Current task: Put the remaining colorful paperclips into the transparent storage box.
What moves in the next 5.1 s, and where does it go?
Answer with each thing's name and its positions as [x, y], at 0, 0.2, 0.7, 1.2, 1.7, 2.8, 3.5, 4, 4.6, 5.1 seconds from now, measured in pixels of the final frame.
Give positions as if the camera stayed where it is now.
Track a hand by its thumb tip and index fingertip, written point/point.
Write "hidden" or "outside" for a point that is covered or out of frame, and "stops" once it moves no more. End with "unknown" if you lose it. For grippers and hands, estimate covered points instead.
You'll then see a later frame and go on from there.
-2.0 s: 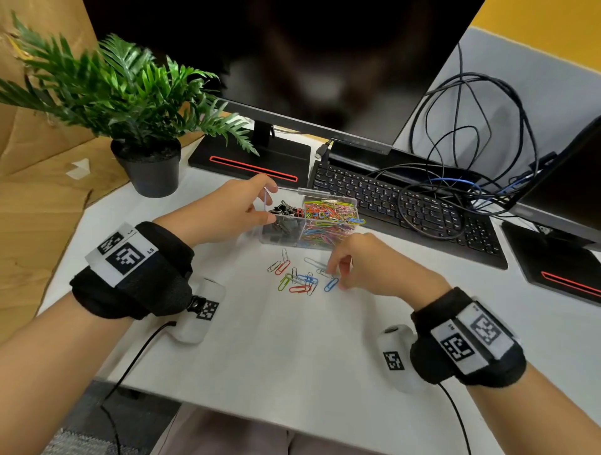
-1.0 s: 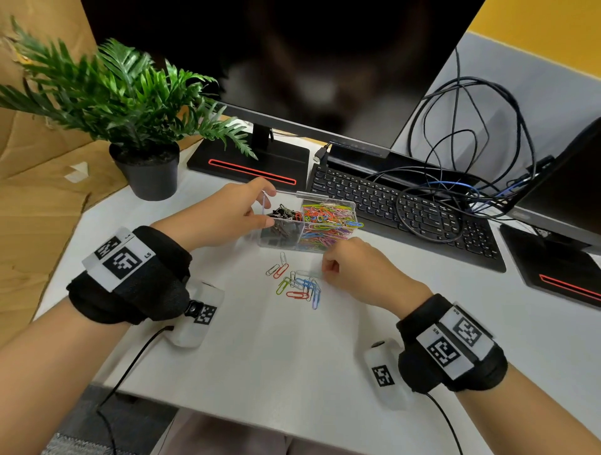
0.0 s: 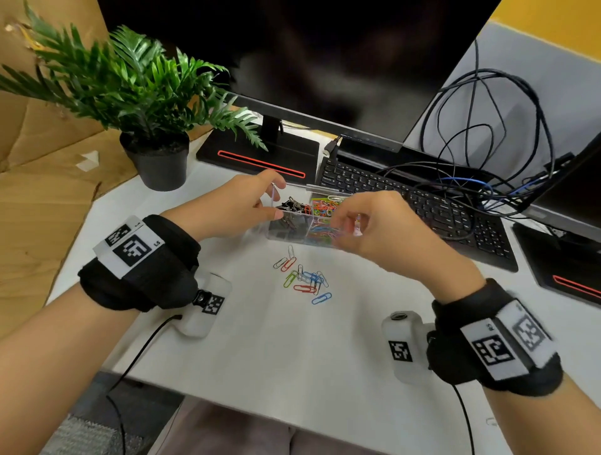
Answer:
bunch of red paperclips: [297, 277] [297, 277] [303, 274] [301, 274] [298, 271] [346, 199] hidden hidden hidden hidden
blue paperclip: hidden hidden hidden hidden hidden [331, 287] [329, 286] [316, 278] [324, 273] [324, 273]
right hand: [333, 241]/[332, 230] [309, 292]/[283, 263] [319, 271]/[308, 273] [304, 283]/[302, 273] [313, 268]/[315, 273] [353, 190]/[351, 201] [325, 305]/[329, 277] [335, 275]/[329, 272] [350, 212]/[342, 214] [313, 240]/[315, 232]

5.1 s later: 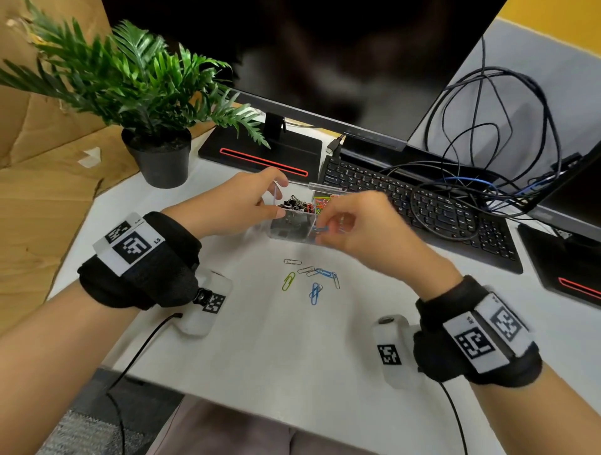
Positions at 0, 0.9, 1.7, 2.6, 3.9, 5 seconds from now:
right hand: [315, 239]/[317, 231] [300, 264]/[297, 272] [344, 213]/[344, 216] [328, 272]/[324, 277] [343, 216]/[337, 219] [308, 261]/[304, 265]

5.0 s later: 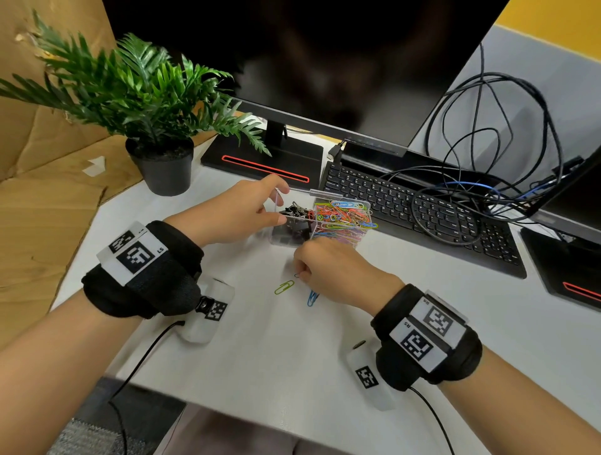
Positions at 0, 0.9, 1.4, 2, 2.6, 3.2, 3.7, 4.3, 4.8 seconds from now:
pair of blue paperclips: [313, 298] [313, 298] [313, 298] [313, 298] [313, 298] [315, 293] [316, 288] [349, 192] [340, 203]
right hand: [310, 267]/[306, 272] [357, 192]/[350, 200] [314, 262]/[318, 262] [311, 265]/[311, 268] [321, 281]/[302, 286] [327, 287]/[320, 288] [327, 285]/[319, 289] [351, 191]/[348, 191] [350, 195]/[344, 191]

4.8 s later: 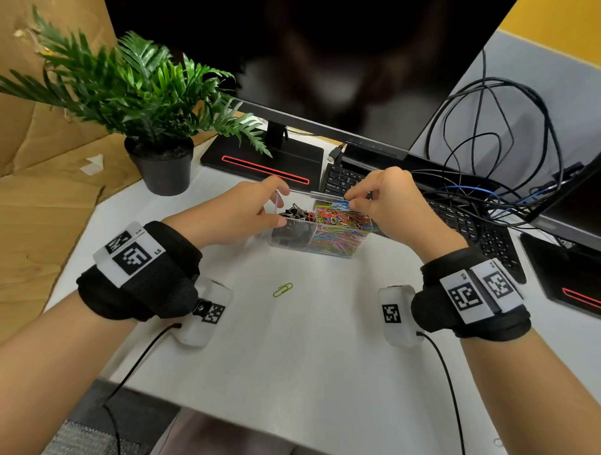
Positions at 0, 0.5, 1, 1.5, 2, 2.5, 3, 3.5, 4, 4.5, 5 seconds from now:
green paperclip: [283, 290] [283, 290] [281, 287] [280, 287] [316, 216] hidden hidden hidden hidden hidden hidden
right hand: [351, 198]/[344, 194] [296, 265]/[288, 267] [292, 283]/[284, 287] [295, 279]/[290, 285] [324, 219]/[318, 219] [335, 204]/[327, 209] [325, 204]/[316, 206] [315, 203]/[316, 196] [351, 190]/[348, 190] [358, 202]/[363, 199] [327, 206]/[307, 214]

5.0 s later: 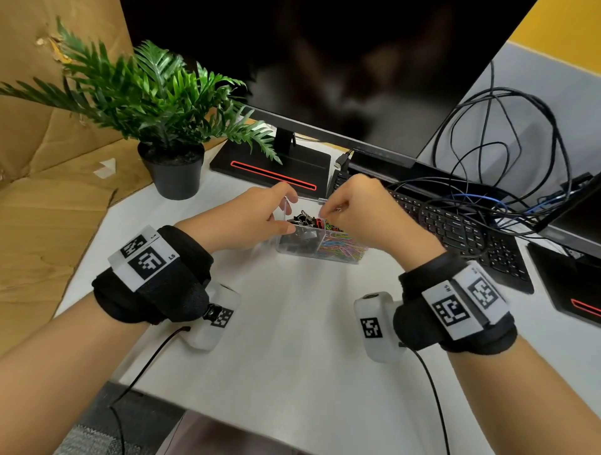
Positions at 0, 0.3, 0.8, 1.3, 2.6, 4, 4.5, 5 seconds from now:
transparent storage box: [324, 232] [324, 232] [323, 233] [323, 233] [325, 232] [321, 224] [331, 224] [343, 222]
left hand: [295, 227]/[299, 202] [294, 226]/[298, 203] [295, 227]/[299, 202] [295, 227]/[298, 202] [295, 226]/[299, 202] [285, 216]/[292, 181] [289, 225]/[290, 184] [282, 260]/[285, 224]
right hand: [335, 213]/[315, 220] [323, 224]/[312, 221] [328, 225]/[314, 218] [329, 215]/[317, 215] [343, 198]/[333, 205] [356, 237]/[370, 183] [352, 240]/[355, 209] [387, 224]/[414, 193]

